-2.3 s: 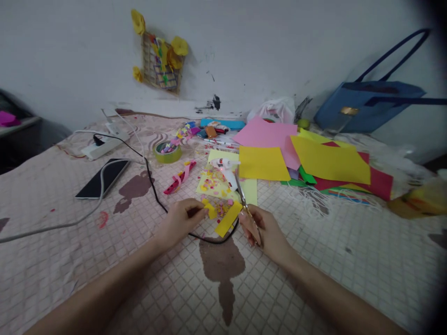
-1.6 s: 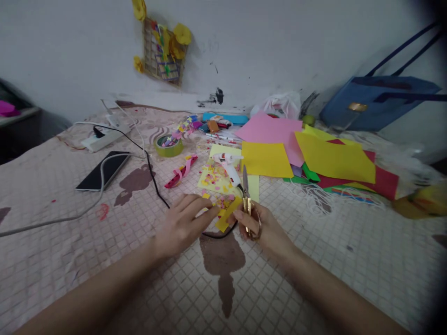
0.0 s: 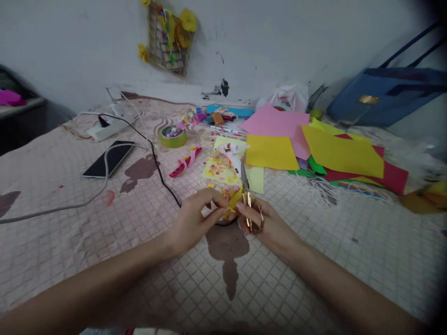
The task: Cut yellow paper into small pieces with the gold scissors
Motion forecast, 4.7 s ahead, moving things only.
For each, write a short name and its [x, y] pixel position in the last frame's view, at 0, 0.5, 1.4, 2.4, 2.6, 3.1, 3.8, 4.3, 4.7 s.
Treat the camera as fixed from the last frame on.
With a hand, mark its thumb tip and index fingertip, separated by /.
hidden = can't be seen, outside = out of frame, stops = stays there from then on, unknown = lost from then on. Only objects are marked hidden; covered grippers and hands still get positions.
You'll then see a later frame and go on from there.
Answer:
gold scissors: [247, 195] [257, 190] [253, 193] [244, 196] [247, 195] [250, 194] [250, 195] stops
left hand: [225, 209]/[227, 209] [228, 214]/[232, 208] [229, 216]/[232, 211] [230, 216]/[229, 209] [230, 215]/[230, 210] [227, 215]/[229, 209] [233, 221]/[232, 221] [234, 220]/[227, 212] [234, 222]/[228, 212]
right hand: [237, 205]/[237, 212] [240, 206]/[245, 206] [238, 210]/[243, 208] [233, 218]/[237, 215] [234, 215]/[238, 213] [235, 211]/[239, 209] [236, 213]/[240, 211] [233, 217]/[239, 213] [233, 217]/[238, 214]

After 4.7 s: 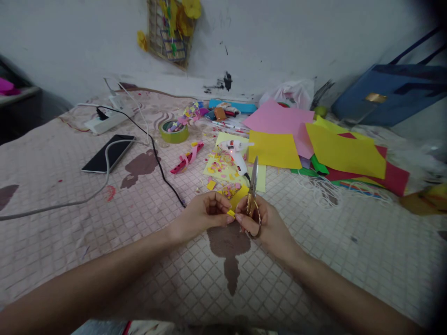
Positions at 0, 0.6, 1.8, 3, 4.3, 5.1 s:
left hand: [237, 221]/[231, 211] [236, 222]/[231, 212] [235, 218]/[231, 220] [235, 223]/[230, 225] [237, 226]/[232, 232] [237, 232]/[235, 230]

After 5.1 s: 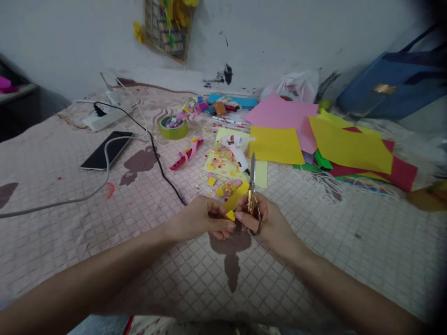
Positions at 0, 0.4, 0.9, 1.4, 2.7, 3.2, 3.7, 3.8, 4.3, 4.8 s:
gold scissors: [251, 194] [249, 195] [252, 193] [253, 192] [250, 194] [250, 194] [250, 194] [249, 194] [237, 210] [236, 212]
small yellow paper piece: [230, 216] [229, 217] [233, 214] [231, 211] [230, 214] [232, 215] [232, 214] [231, 211] [219, 188] [218, 188]
left hand: [238, 229]/[235, 227] [239, 226]/[233, 231] [238, 217]/[233, 224] [237, 219]/[233, 220] [238, 222]/[233, 226] [237, 215]/[233, 221] [236, 213]/[232, 221] [235, 211]/[231, 218] [221, 188]/[216, 194] [219, 188]/[216, 195]
right hand: [236, 215]/[241, 208] [234, 216]/[239, 211] [237, 212]/[242, 210] [236, 212]/[241, 209] [235, 213]/[239, 211] [235, 212]/[241, 209] [234, 211]/[240, 210] [237, 207]/[241, 213] [233, 221]/[241, 234] [234, 224]/[242, 236]

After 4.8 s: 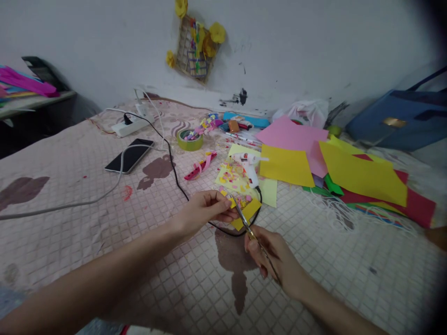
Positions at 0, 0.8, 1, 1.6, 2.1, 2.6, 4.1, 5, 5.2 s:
gold scissors: [248, 228] [249, 231] [249, 231] [258, 213] [262, 214] [272, 210] stops
small yellow paper piece: [233, 203] [232, 204] [232, 204] [216, 219] [216, 219] hidden hidden hidden hidden
small yellow paper piece: [231, 205] [231, 205] [231, 205] [231, 205] [230, 204] [253, 225] [250, 230] stops
left hand: [235, 203]/[230, 209] [235, 204]/[230, 210] [235, 204]/[230, 210] [222, 206]/[217, 207] [228, 201]/[228, 202] [243, 228]/[252, 230] [249, 234]/[250, 232] [254, 233]/[246, 225] [254, 233]/[246, 226]
right hand: [247, 240]/[252, 254] [244, 240]/[252, 255] [244, 241]/[252, 256] [258, 220]/[259, 238] [259, 219]/[260, 235] [257, 222]/[260, 223] [256, 224]/[261, 221] [253, 226]/[258, 226] [254, 226]/[259, 225]

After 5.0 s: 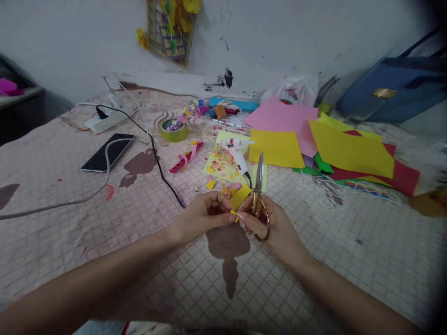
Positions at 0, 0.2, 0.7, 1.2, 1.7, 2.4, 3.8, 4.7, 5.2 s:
gold scissors: [258, 195] [259, 194] [260, 195] [257, 196] [255, 197] [254, 197] [251, 199] stops
left hand: [240, 220]/[233, 212] [240, 220]/[233, 213] [239, 218]/[235, 220] [239, 220]/[235, 222] [237, 223]/[231, 224] [232, 218]/[229, 216] [237, 219]/[229, 223] [239, 224]/[232, 228] [240, 225]/[232, 228]

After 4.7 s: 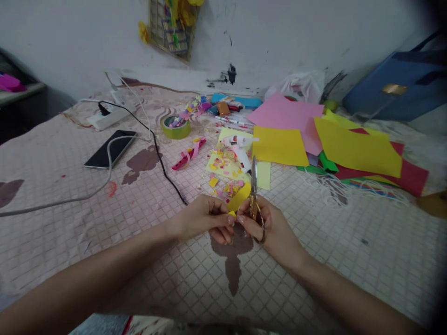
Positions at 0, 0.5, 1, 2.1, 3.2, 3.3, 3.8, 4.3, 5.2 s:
gold scissors: [254, 197] [253, 197] [256, 196] [255, 195] [254, 196] [255, 195] [256, 196] [248, 205] [239, 213]
small yellow paper piece: [233, 215] [232, 215] [233, 214] [235, 213] [233, 216] [233, 215] [233, 214] [226, 195] [220, 189]
left hand: [243, 222]/[235, 226] [243, 223]/[234, 226] [237, 222]/[231, 224] [205, 204]/[203, 205] [237, 217]/[231, 223] [237, 215]/[232, 224] [239, 221]/[233, 224] [228, 197]/[224, 203] [221, 190]/[217, 195]
right hand: [240, 217]/[244, 214] [239, 217]/[243, 214] [240, 215]/[244, 212] [239, 213]/[244, 209] [238, 215]/[242, 211] [238, 215]/[243, 211] [239, 213]/[244, 210] [246, 209]/[246, 225] [237, 225]/[246, 241]

